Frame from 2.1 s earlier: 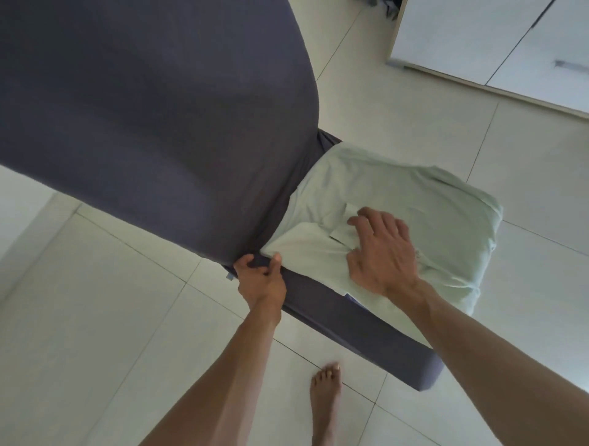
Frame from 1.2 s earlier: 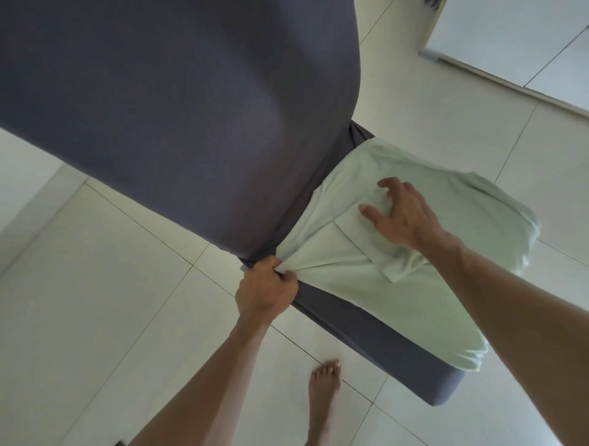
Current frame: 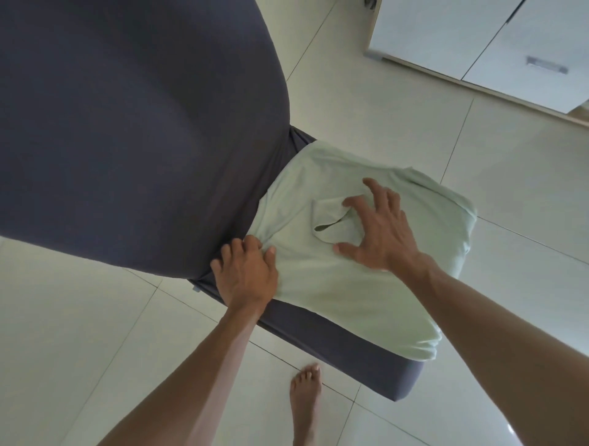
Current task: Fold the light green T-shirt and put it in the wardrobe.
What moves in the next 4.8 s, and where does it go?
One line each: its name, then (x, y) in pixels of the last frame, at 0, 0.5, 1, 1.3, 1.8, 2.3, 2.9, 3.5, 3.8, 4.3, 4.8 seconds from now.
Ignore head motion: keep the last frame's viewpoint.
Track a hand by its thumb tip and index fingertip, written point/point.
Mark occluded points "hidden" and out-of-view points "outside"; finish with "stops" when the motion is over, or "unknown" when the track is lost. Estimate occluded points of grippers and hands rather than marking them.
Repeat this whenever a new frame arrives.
light green T-shirt: (364, 241) (361, 241) (354, 240) (362, 244) (381, 255) (373, 250) (380, 252) (381, 258) (390, 260) (373, 255) (358, 246)
left hand: (270, 247)/(257, 248) (265, 246)/(254, 250) (282, 225)/(270, 225) (383, 284)/(370, 263) (408, 293)/(415, 266) (413, 278)/(409, 272) (415, 333)/(400, 310) (423, 339)/(401, 308) (409, 329)/(400, 303) (299, 278)/(287, 264) (334, 206)/(324, 212)
right hand: (335, 248)/(346, 201) (356, 193)/(368, 177) (400, 247)/(406, 254) (420, 286)/(435, 292) (461, 345)/(476, 356) (464, 294)/(462, 286) (445, 359)/(445, 354) (447, 369)/(456, 376) (443, 350)/(443, 332) (392, 254)/(396, 238) (395, 216)/(400, 222)

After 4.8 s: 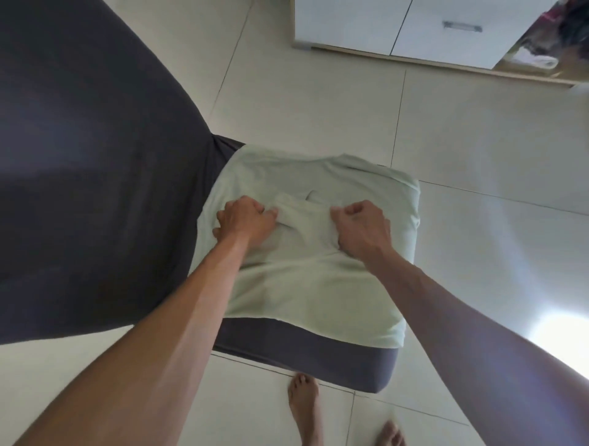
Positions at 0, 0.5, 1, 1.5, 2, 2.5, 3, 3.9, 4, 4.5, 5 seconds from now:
left hand: (275, 208)/(266, 216) (284, 188)/(277, 189) (249, 236)/(253, 199) (253, 250)/(236, 268) (253, 297)/(237, 262) (255, 304)/(235, 271) (260, 302)/(238, 285) (215, 308)/(218, 304) (209, 296)/(206, 289) (218, 284)/(206, 298) (197, 296)/(198, 311)
right hand: (336, 206)/(344, 209) (337, 208)/(337, 205) (327, 253)/(317, 218) (317, 275)/(332, 259) (322, 290)/(333, 264) (328, 296)/(338, 265) (327, 294)/(339, 265) (327, 299)/(328, 271) (323, 291)/(330, 264) (330, 341)/(337, 335) (316, 330)/(320, 325)

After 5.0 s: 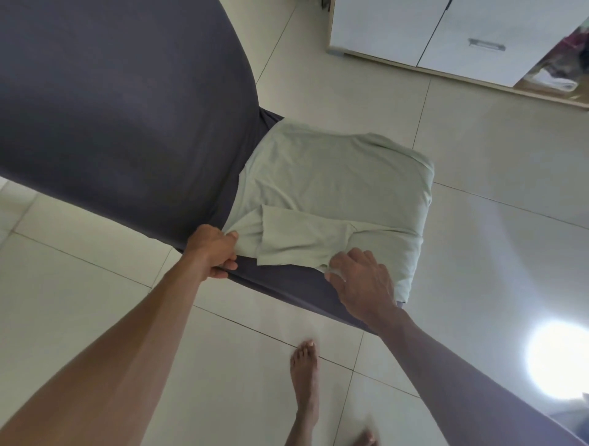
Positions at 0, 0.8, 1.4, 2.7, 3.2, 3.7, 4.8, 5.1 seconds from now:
light green T-shirt: (331, 204) (330, 204) (333, 202) (339, 204) (350, 204) (369, 194) (338, 220) (336, 218)
left hand: (235, 233)/(233, 247) (232, 234)/(214, 245) (267, 192)/(265, 201) (341, 217)/(325, 207) (390, 145)/(390, 135) (403, 135)/(383, 130) (334, 209)/(329, 207) (325, 212)/(324, 213)
right hand: (332, 272)/(336, 268) (333, 287)/(341, 288) (339, 233)/(349, 224) (406, 212)/(415, 220) (422, 158)/(421, 153) (427, 158)/(434, 156) (443, 263)/(435, 250) (430, 258)/(428, 237)

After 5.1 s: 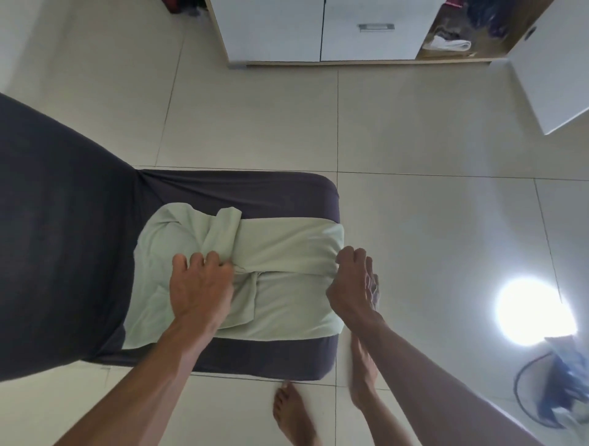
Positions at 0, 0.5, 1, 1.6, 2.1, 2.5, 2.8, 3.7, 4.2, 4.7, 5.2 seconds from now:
light green T-shirt: (237, 276) (238, 277) (233, 278) (218, 288) (222, 284) (241, 285) (246, 284) (223, 290) (224, 287) (228, 284) (235, 282)
left hand: (221, 275)/(224, 274) (207, 280)/(207, 283) (180, 268)/(162, 260) (162, 310)/(156, 320) (132, 241)/(125, 233) (143, 243)/(147, 235) (144, 246)/(147, 236) (219, 338)/(203, 301) (210, 313)/(191, 304) (144, 286)/(148, 308) (144, 260)/(142, 269)
right hand: (347, 284)/(340, 262) (244, 270)/(248, 257) (195, 281)/(193, 272) (232, 294)/(229, 290) (237, 295)/(235, 285) (280, 280)/(285, 279) (288, 274)/(293, 279) (214, 295)/(226, 300) (210, 277)/(220, 287) (214, 256)/(227, 269) (232, 230)/(242, 225)

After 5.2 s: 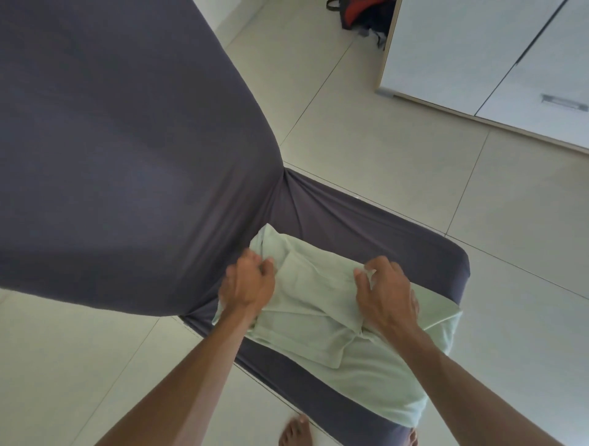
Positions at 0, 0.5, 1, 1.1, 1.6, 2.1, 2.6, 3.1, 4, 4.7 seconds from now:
light green T-shirt: (341, 320) (348, 320) (343, 315) (342, 314) (350, 315) (349, 314) (353, 324) (366, 324) (359, 323) (380, 337)
left hand: (269, 257)/(261, 262) (268, 228)/(266, 216) (277, 221)/(268, 216) (284, 236)/(272, 231) (284, 286)/(270, 284) (315, 291)/(307, 287) (364, 377)/(342, 394) (430, 347)/(427, 357) (439, 383)/(429, 379) (461, 395)/(442, 397)
right hand: (359, 268)/(367, 266) (358, 252)/(361, 251) (357, 252)/(363, 247) (367, 257)/(374, 252) (352, 298)/(366, 277) (363, 308)/(354, 301) (437, 310)/(430, 285) (448, 328)/(441, 316) (456, 350)/(447, 319) (466, 369)/(455, 359)

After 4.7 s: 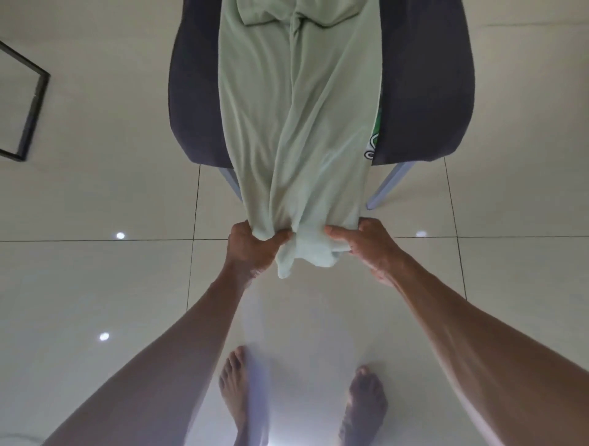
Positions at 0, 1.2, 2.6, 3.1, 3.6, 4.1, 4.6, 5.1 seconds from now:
light green T-shirt: (299, 97) outside outside outside outside outside outside outside
left hand: (292, 234)/(280, 229) outside outside (241, 28)/(224, 48) (248, 52)/(231, 65) outside/(236, 28) outside outside
right hand: (323, 231)/(326, 228) outside outside (365, 21)/(375, 33) (382, 27)/(388, 51) outside outside outside

